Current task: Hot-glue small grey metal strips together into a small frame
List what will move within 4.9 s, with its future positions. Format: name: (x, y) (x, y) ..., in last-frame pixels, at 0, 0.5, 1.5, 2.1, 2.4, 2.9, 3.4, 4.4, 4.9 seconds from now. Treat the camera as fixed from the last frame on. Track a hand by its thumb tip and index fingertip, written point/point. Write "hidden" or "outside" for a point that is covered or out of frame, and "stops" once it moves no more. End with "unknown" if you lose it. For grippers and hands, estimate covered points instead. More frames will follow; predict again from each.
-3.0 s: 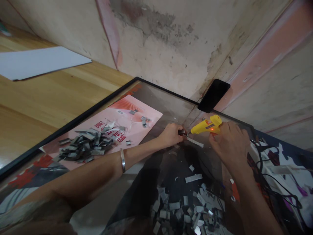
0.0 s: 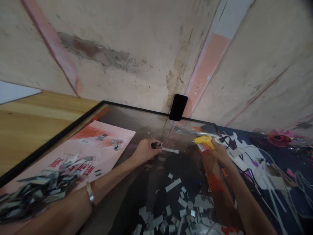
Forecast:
small grey metal strip: (156, 145) (156, 144) (161, 132) (171, 130) (168, 135) (163, 140) (162, 140) stops
left hand: (161, 150)/(161, 146) (159, 148)/(161, 144) (159, 138)/(165, 130) (158, 143)/(159, 134) (161, 148)/(161, 142) (160, 147)/(161, 143) stops
right hand: (210, 150)/(209, 148) (210, 150)/(210, 148) (157, 135)/(160, 136) (169, 133)/(169, 129) (166, 139)/(165, 135) (163, 142)/(165, 138) stops

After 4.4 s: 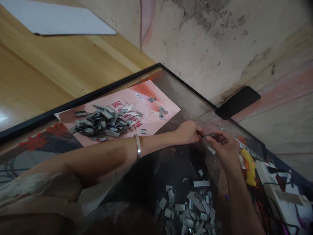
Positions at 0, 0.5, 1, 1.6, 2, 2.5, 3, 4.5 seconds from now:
right hand: (208, 137)/(211, 133) (207, 137)/(211, 133) (207, 138)/(210, 133) (207, 139)/(209, 133) (205, 139)/(206, 136) stops

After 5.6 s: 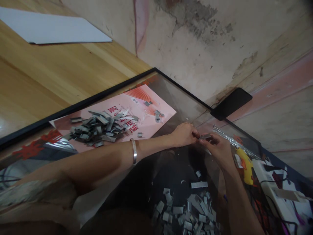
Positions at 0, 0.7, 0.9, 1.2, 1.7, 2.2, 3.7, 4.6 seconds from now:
right hand: (202, 140)/(201, 136) (202, 140)/(202, 136) (202, 140)/(202, 136) (202, 140)/(202, 136) (205, 141)/(207, 134) (206, 146)/(204, 140) (209, 143)/(208, 133) (206, 140)/(205, 137)

